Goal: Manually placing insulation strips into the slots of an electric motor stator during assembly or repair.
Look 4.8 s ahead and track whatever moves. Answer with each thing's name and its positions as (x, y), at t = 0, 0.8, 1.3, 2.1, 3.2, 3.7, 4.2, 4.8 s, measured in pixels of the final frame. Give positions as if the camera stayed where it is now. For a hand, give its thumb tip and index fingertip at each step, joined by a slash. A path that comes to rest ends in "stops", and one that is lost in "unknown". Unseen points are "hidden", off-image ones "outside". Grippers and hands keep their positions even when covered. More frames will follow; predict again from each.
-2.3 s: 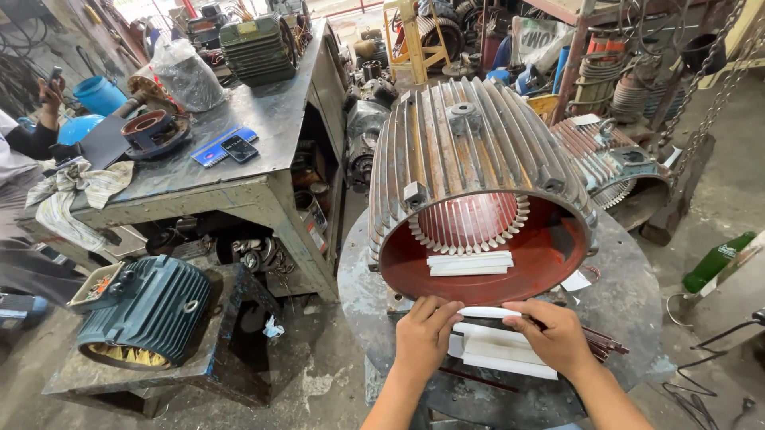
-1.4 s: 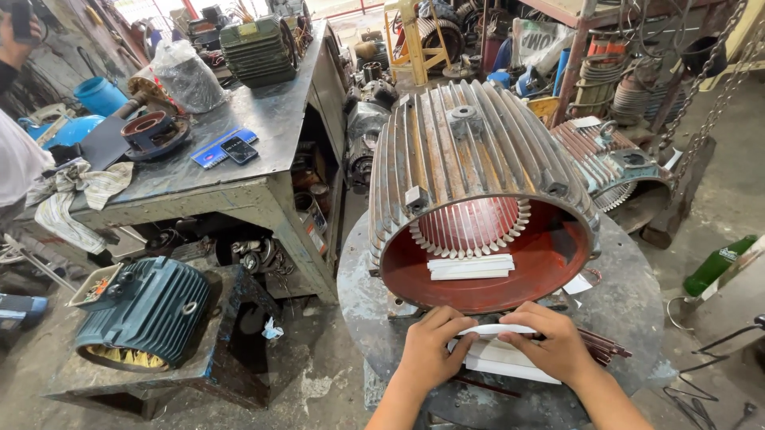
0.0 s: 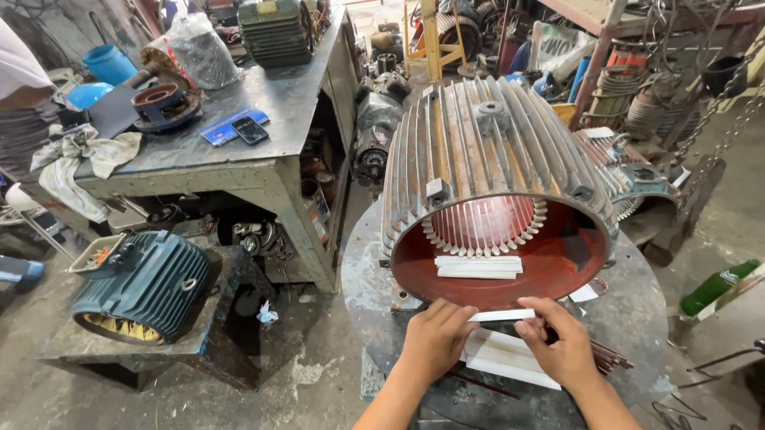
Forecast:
folded white insulation strip: (501, 315) (479, 269) (480, 269) hidden hidden hidden hidden hidden
folded white insulation strip: hidden (485, 331) (487, 331) (508, 316) (503, 317) (504, 317) (511, 310) (509, 306)
left hand: (475, 321)/(474, 312) (444, 265)/(461, 252) (457, 267)/(461, 259) (483, 304)/(492, 298) (499, 315)/(498, 311) (490, 305)/(485, 316) (487, 300)/(484, 305) (482, 295)/(489, 295)
right hand: (521, 324)/(520, 304) (499, 343)/(497, 345) (492, 349)/(492, 348) (518, 325)/(518, 301) (517, 323)/(510, 314) (510, 323)/(511, 320) (517, 319)/(518, 305) (520, 319)/(523, 305)

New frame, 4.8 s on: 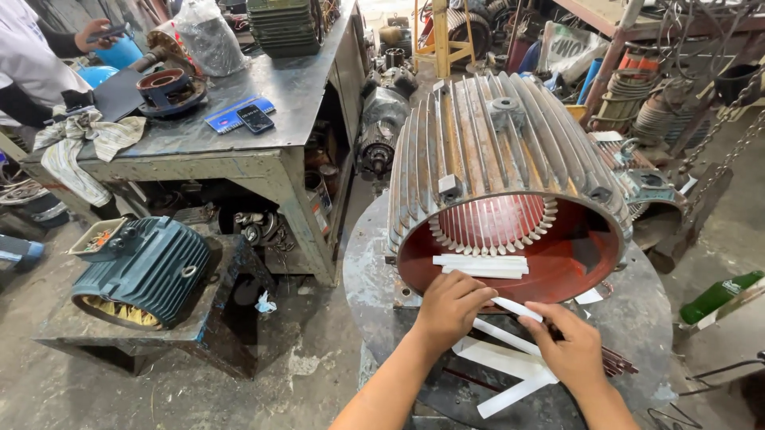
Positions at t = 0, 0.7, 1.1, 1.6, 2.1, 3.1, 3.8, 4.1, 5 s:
folded white insulation strip: (514, 307) (510, 305) (515, 305) (486, 265) (486, 264) (485, 265) hidden hidden hidden
folded white insulation strip: (514, 394) (514, 394) (514, 394) (514, 394) (514, 394) (514, 394) (501, 390) (513, 327) (522, 336)
left hand: (487, 295)/(495, 295) (495, 300)/(497, 293) (488, 294)/(491, 295) (471, 272)/(482, 265) (463, 266)/(472, 252) (483, 276)/(475, 260) (476, 276)/(478, 261) (494, 304)/(499, 292) (516, 331)/(509, 328)
right hand: (524, 320)/(527, 307) (530, 318)/(527, 314) (526, 318)/(532, 307) (525, 327)/(528, 324) (483, 375)/(489, 358) (482, 358)/(488, 353) (503, 389)/(506, 392) (529, 337)/(523, 322) (530, 343)/(530, 338)

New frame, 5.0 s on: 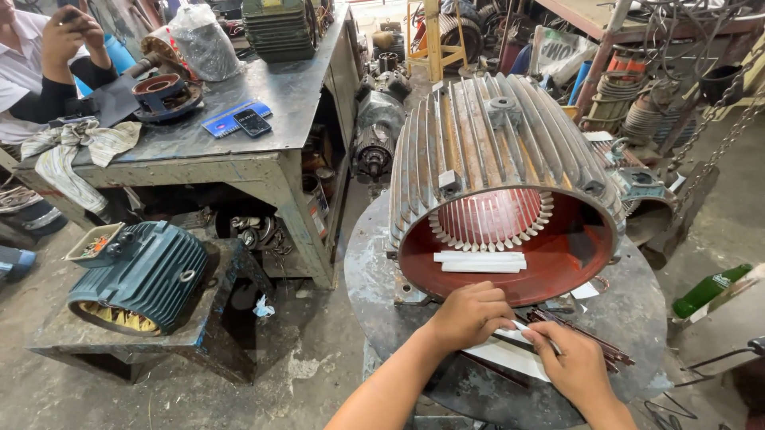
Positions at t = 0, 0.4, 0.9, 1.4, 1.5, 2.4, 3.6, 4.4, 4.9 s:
folded white insulation strip: (522, 327) (534, 323) (524, 324) (532, 321) (533, 321) (530, 312) (483, 257) hidden hidden
folded white insulation strip: (509, 334) (509, 334) (509, 334) (509, 334) (509, 334) (509, 334) (509, 334) (499, 324) (523, 320)
left hand: (516, 323)/(508, 321) (507, 305)/(507, 303) (518, 327)/(520, 318) (512, 312)/(511, 312) (510, 311)/(510, 310) (509, 306)/(512, 306) (466, 268)/(469, 257) (488, 287)/(488, 284) (510, 321)/(511, 315)
right hand: (529, 336)/(529, 331) (537, 335)/(538, 319) (542, 335)/(535, 328) (545, 332)/(538, 325) (539, 333)/(539, 323) (554, 326)/(551, 314) (501, 360)/(499, 341) (520, 342)/(509, 331) (533, 333)/(527, 318)

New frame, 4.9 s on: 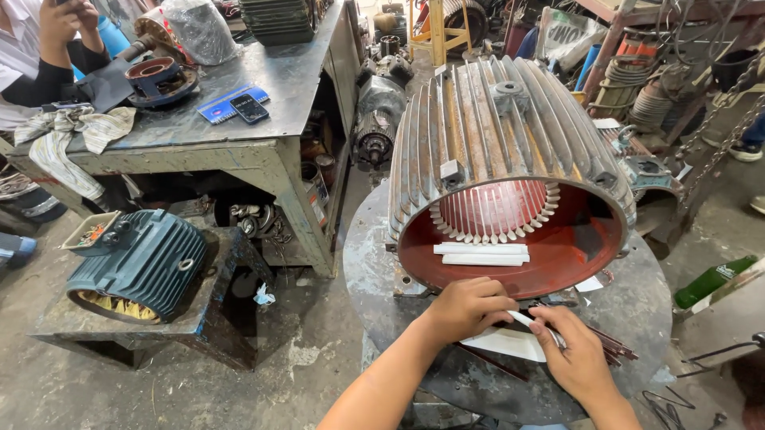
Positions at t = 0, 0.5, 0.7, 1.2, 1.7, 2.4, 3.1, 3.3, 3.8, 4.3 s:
right hand: (535, 326)/(529, 311) (532, 330)/(529, 316) (539, 326)/(532, 316) (547, 323)/(541, 309) (543, 326)/(536, 316) (533, 331)/(530, 315) (536, 328)/(534, 322) (531, 332)/(532, 328) (529, 328)/(530, 312) (541, 328)/(537, 319)

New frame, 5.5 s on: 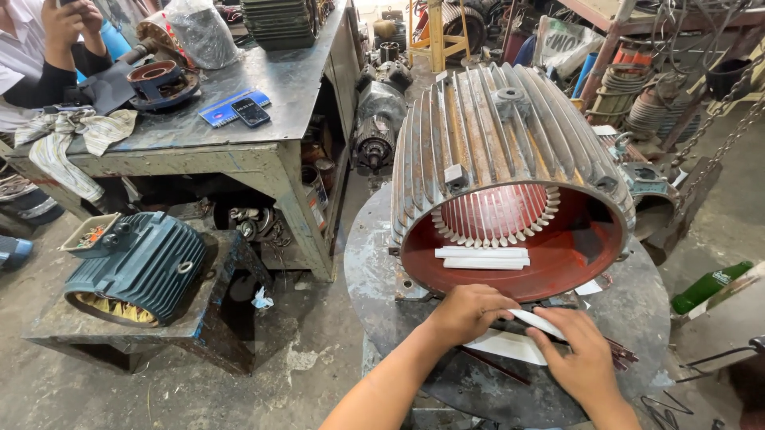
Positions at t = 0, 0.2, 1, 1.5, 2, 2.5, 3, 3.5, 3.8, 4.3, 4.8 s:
folded white insulation strip: (534, 320) (531, 322) (526, 314) (538, 322) (535, 321) (532, 322) (531, 318) (526, 317) (531, 321) (495, 267) (491, 259)
left hand: (510, 313)/(519, 307) (513, 317)/(520, 314) (511, 310)/(519, 300) (508, 307)/(515, 308) (511, 310)/(520, 307) (512, 316)/(519, 311) (513, 310)/(520, 300) (516, 317)/(520, 310) (507, 309)/(512, 311) (489, 275)/(497, 255) (474, 273)/(486, 246)
right hand: (530, 333)/(535, 311) (535, 334)/(533, 315) (544, 328)/(539, 320) (539, 330)/(537, 318) (536, 331)/(538, 319) (537, 330)/(542, 332) (537, 329)/(538, 318) (546, 327)/(542, 327) (530, 333)/(532, 315) (508, 276)/(504, 268) (513, 256)/(504, 249)

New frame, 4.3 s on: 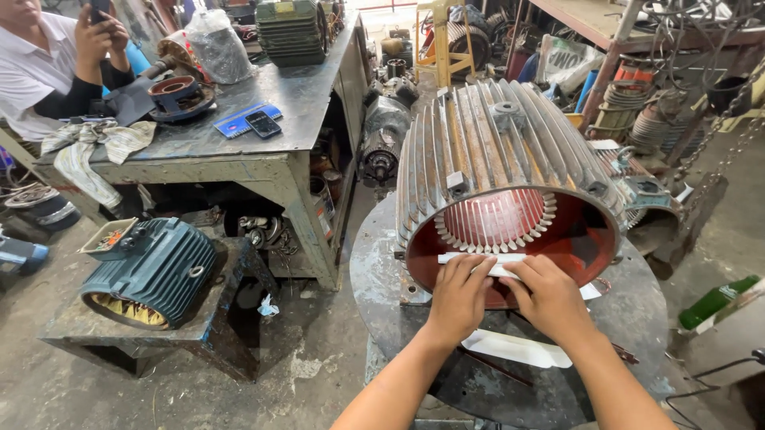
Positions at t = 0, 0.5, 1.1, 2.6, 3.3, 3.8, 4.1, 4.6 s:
wide white insulation sheet: (516, 349) (516, 349) (516, 349) (516, 349) (501, 356) (518, 337) (513, 270) (487, 216)
left hand: (488, 278)/(496, 258) (475, 276)/(486, 250) (479, 278)/(486, 252) (477, 276)/(484, 256) (472, 274)/(489, 274) (476, 345)/(471, 324) (484, 360)/(484, 357) (477, 357)/(475, 359)
right hand: (507, 280)/(504, 272) (513, 261)/(504, 254) (496, 273)/(499, 258) (513, 286)/(511, 270) (513, 370)/(508, 346) (530, 352)/(526, 335) (503, 293)/(515, 251) (477, 203)/(481, 206)

